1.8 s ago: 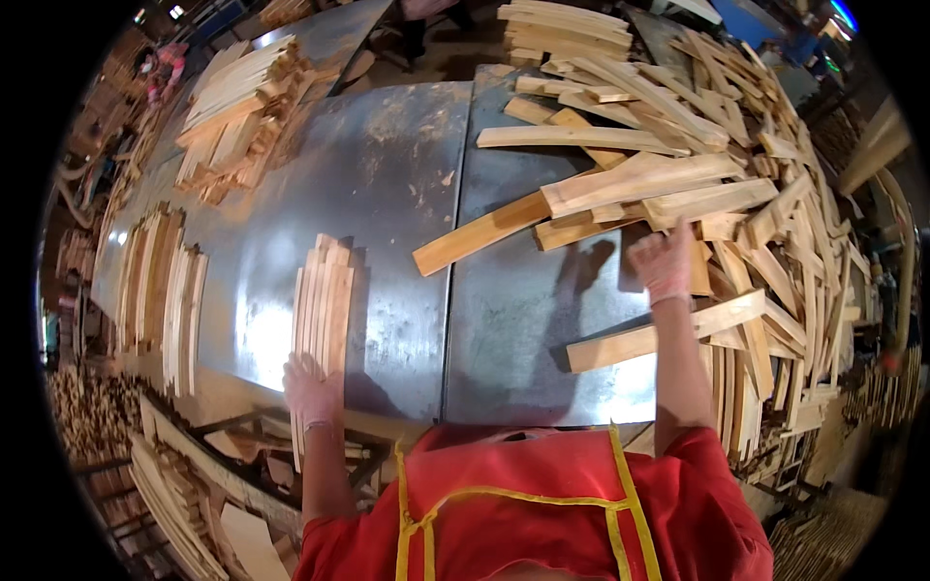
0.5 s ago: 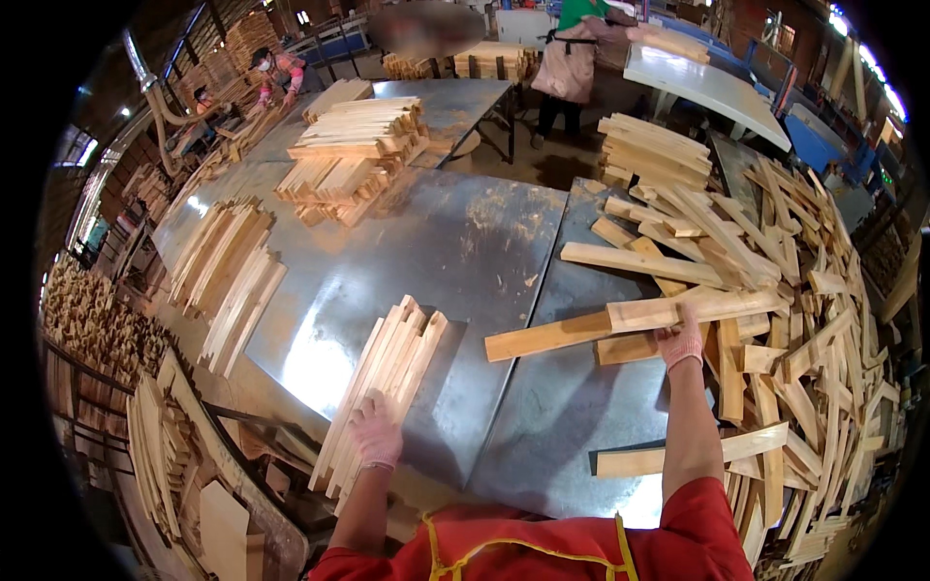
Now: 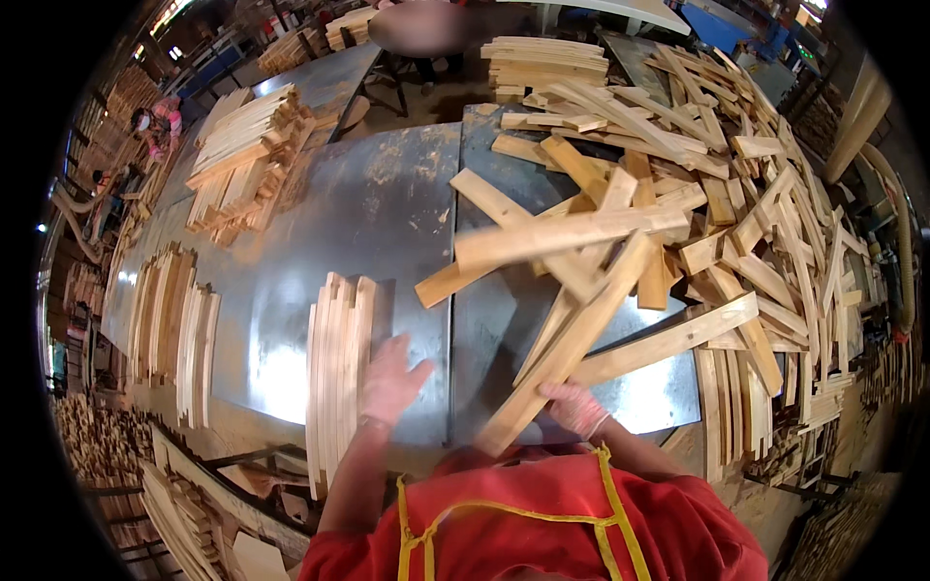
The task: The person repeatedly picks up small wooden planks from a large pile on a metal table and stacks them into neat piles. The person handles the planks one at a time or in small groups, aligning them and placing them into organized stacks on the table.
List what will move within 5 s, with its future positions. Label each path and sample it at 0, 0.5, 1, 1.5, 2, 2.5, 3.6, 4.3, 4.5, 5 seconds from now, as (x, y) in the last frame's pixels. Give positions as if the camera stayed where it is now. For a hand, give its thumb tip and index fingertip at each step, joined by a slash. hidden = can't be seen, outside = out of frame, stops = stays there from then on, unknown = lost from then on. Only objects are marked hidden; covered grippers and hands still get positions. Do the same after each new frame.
bundle of pale planks: (339, 375) (339, 375) (339, 375) (339, 375) (339, 375) (339, 375) (339, 375) (339, 375) (339, 375) (365, 392)
pale wooden plank: (520, 227) (520, 227) (520, 227) (491, 259) (476, 249) (485, 279) hidden (406, 394) (406, 394) hidden
pale plank with knot: (668, 341) (668, 341) (668, 341) (668, 341) (668, 341) (668, 341) (660, 341) (530, 373) (482, 351) hidden
long wooden plank: (570, 341) (524, 373) (478, 390) (390, 352) (371, 385) hidden hidden hidden hidden hidden
pale wooden plank: (567, 235) (522, 262) (363, 373) (358, 365) hidden hidden hidden hidden hidden hidden
pale wooden plank: hidden (539, 292) (539, 292) (539, 292) (530, 312) (517, 340) (710, 352) (566, 370) (494, 349) hidden
left hand: (430, 367)/(403, 335) (508, 364)/(486, 347) (372, 473)/(353, 456) (385, 421)/(365, 399) (466, 321)/(442, 291) (450, 372)/(427, 342) (573, 391)/(580, 347) (519, 468)/(490, 433) (509, 454)/(479, 426) (304, 450)/(296, 456)
right hand: (542, 387)/(536, 372) (519, 383)/(518, 372) (475, 426)/(478, 419) (443, 391)/(440, 374) (537, 324)/(543, 311) (527, 347)/(526, 333) (679, 373)/(705, 368) (525, 426)/(526, 408) (475, 399)/(485, 380) (412, 418)/(427, 396)

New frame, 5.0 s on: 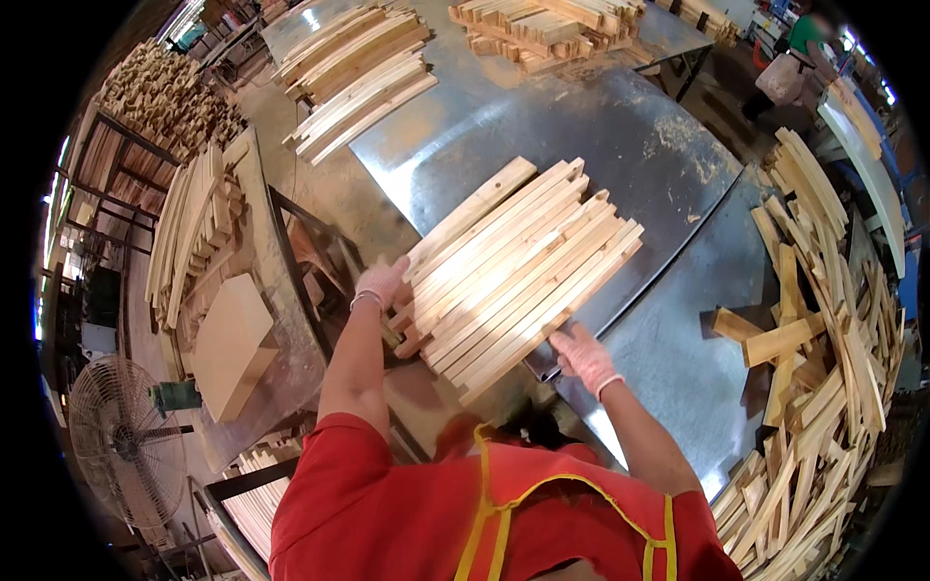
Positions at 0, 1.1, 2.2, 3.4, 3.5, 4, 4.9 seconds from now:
bundle of pale planks: (516, 273) (534, 233) (540, 211) (623, 94) stops
bundle of pale planks: (363, 105) (363, 105) (363, 105) (401, 112) (404, 114) (501, 170) (525, 186)
yellowish wooden plank: hidden hidden hidden (354, 107) (354, 107) (354, 107) (378, 99)
left hand: (410, 263)/(390, 258) (519, 191)/(499, 186) (470, 215)/(466, 213) (369, 111)/(351, 121) (376, 114)/(358, 124) (467, 172)/(451, 180) (340, 145)/(337, 135)
right hand: (549, 333)/(562, 328) (591, 267)/(597, 265) (524, 295)/(554, 284) (577, 206)/(579, 199) (556, 198)/(557, 192) (523, 209)/(527, 214) (545, 238)/(564, 255)

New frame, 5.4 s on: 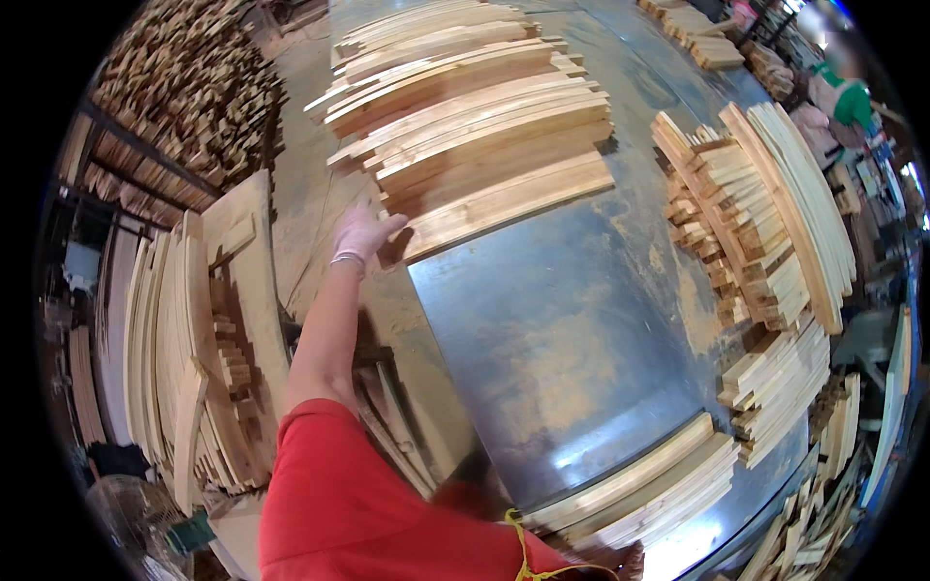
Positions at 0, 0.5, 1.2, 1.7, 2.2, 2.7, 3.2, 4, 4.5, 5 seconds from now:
bundle of pale planks: (661, 494) (661, 494) (661, 494) (661, 494) (649, 504) (655, 510) (630, 508) (619, 516) (607, 516) (607, 516)
yellowish wooden plank: (618, 476) (618, 476) (618, 476) (618, 476) (634, 479) (640, 491) (608, 491) hidden hidden hidden
small bunch of planks: (501, 206) (549, 267) (523, 268) (586, 391) (626, 475) (636, 488) (617, 477) hidden hidden hidden
pair of tan planks: hidden hidden (727, 567) (727, 567) (727, 567) (727, 567) (727, 567) (727, 567) (728, 569) outside
left hand: (403, 224)/(383, 216) (466, 341)/(462, 307) (511, 336)/(488, 277) (532, 452)/(520, 434) (558, 543)/(545, 514) (546, 546)/(551, 515) (566, 523)/(556, 487) (607, 501)/(588, 479) (659, 571)/(677, 545) outside/(630, 580)
right hand: (635, 536)/(635, 532) (632, 556)/(628, 544) (625, 530)/(623, 522) (628, 529)/(630, 524) (634, 523)/(637, 512) (635, 534)/(635, 523) (687, 546)/(680, 538) (595, 556)/(621, 542) (694, 576)/(706, 579) outside

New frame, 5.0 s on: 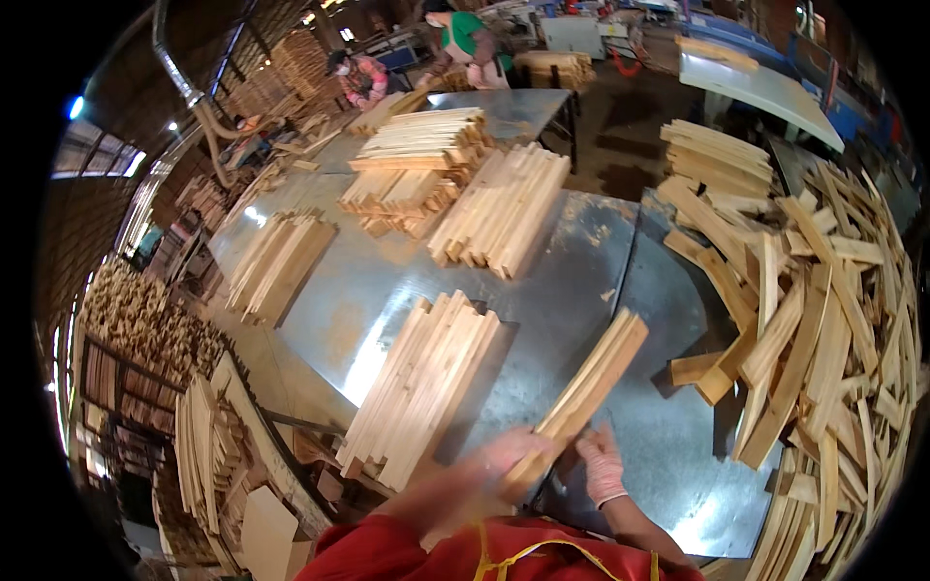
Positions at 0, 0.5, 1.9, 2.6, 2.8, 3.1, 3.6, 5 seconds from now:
pair of tan planks: (578, 399) (474, 385) (484, 409) hidden hidden hidden hidden hidden
pinkish wooden plank: hidden hidden (696, 378) (513, 356) (467, 409) (467, 409) hidden hidden
pale wooden plank: hidden hidden (734, 406) (652, 406) (680, 425) (887, 291) hidden hidden
pale wooden plank: hidden hidden hidden (608, 399) (608, 399) (636, 380) (637, 441) (508, 374)
tan wooden plank: hidden hidden (700, 341) (700, 341) (700, 341) (700, 341) (700, 341) (631, 384)
left hand: (552, 448)/(556, 444) (456, 452)/(438, 421) (638, 446)/(640, 422) (455, 458)/(461, 434) (570, 487)/(573, 457) (591, 411)/(580, 371) (590, 496)/(583, 467) (487, 440)/(476, 409)
right hand: (575, 442)/(583, 420) (469, 437)/(467, 425) (685, 432)/(729, 405) (580, 471)/(593, 434) (620, 471)/(622, 447) (868, 320)/(866, 315) (739, 374)/(744, 344) (635, 420)/(664, 380)

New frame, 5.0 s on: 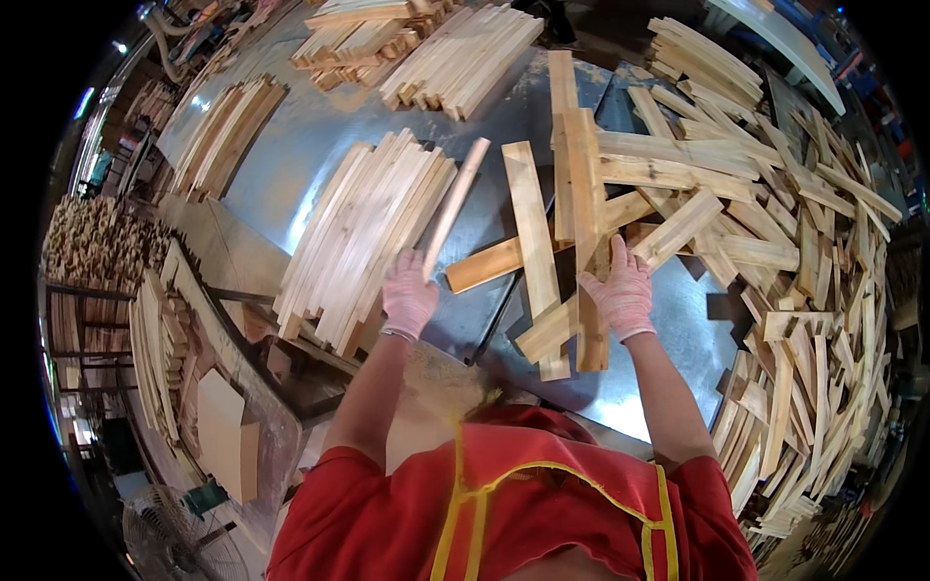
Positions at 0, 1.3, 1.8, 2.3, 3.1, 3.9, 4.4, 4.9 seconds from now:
pale wooden plank: (453, 208) (411, 260) hidden hidden hidden hidden hidden hidden
tan wooden plank: (587, 232) (527, 208) (440, 220) (424, 252) (424, 252) hidden hidden hidden
pale wooden plank: (536, 259) (536, 259) (533, 241) (572, 243) (397, 217) (397, 217) (397, 217) hidden
yellowish wooden plank: (625, 273) (625, 273) (625, 273) (625, 273) (472, 249) (547, 242) (435, 253) hidden
knotty wooden plank: (676, 174) (676, 174) (676, 174) (676, 174) (676, 174) (619, 285) (445, 277) (449, 261)
pale wooden plank: hidden hidden hidden hidden hidden (716, 242) (716, 242) (711, 223)
left hand: (429, 284)/(417, 249) (505, 245)/(511, 248) (409, 296)/(402, 261) (534, 312)/(537, 294) (479, 300)/(479, 287) (476, 326)/(476, 291) (379, 303)/(353, 274) (559, 313)/(553, 255)
right hand: (589, 274)/(622, 238) (518, 303)/(511, 294) (544, 291)/(562, 246) (569, 270)/(562, 240) (484, 316)/(485, 302) (606, 309)/(611, 299) (437, 315)/(437, 304) (662, 266)/(661, 260)

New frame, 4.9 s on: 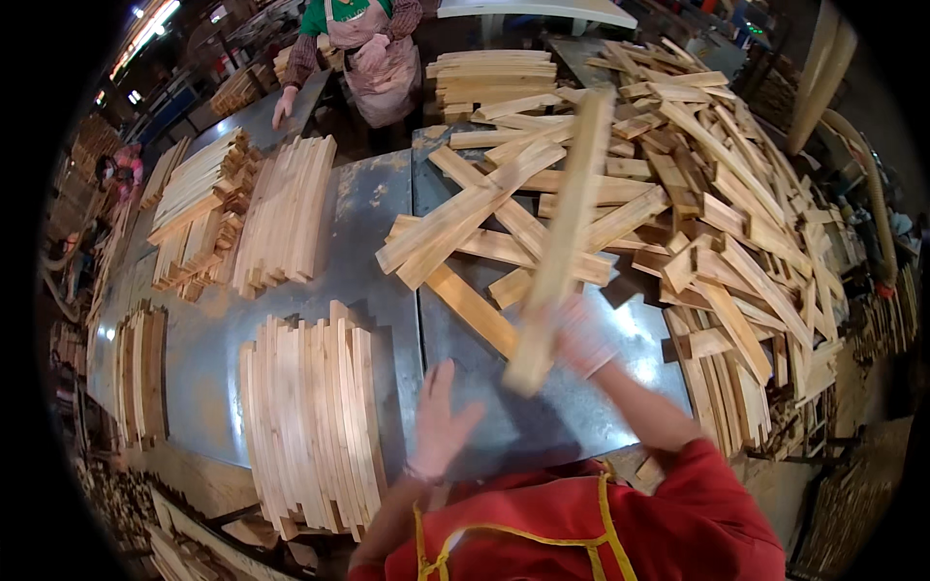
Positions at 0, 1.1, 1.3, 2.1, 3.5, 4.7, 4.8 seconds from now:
pale wooden plank: (564, 240) (392, 387) (388, 402) (385, 419) hidden hidden hidden
pale wooden plank: (465, 208) (456, 371) (401, 386) (399, 409) hidden hidden hidden
orange-yellow plank: (458, 293) (458, 293) (458, 293) (474, 318) (404, 413) hidden hidden
pinkish wooden plank: hidden hidden hidden hidden (325, 433) (312, 416) (307, 422)
left hand: (478, 407)/(443, 364) (433, 476)/(419, 470) (414, 484)/(378, 468) (508, 369)/(473, 341) (379, 521)/(389, 516) (322, 518)/(321, 500) (316, 515)/(311, 501)
right hand: (539, 313)/(537, 305) (481, 468)/(489, 427) (438, 488)/(442, 463) (589, 275)/(599, 270) (454, 379)/(452, 368) (425, 438)/(446, 395) (426, 437)/(447, 394)

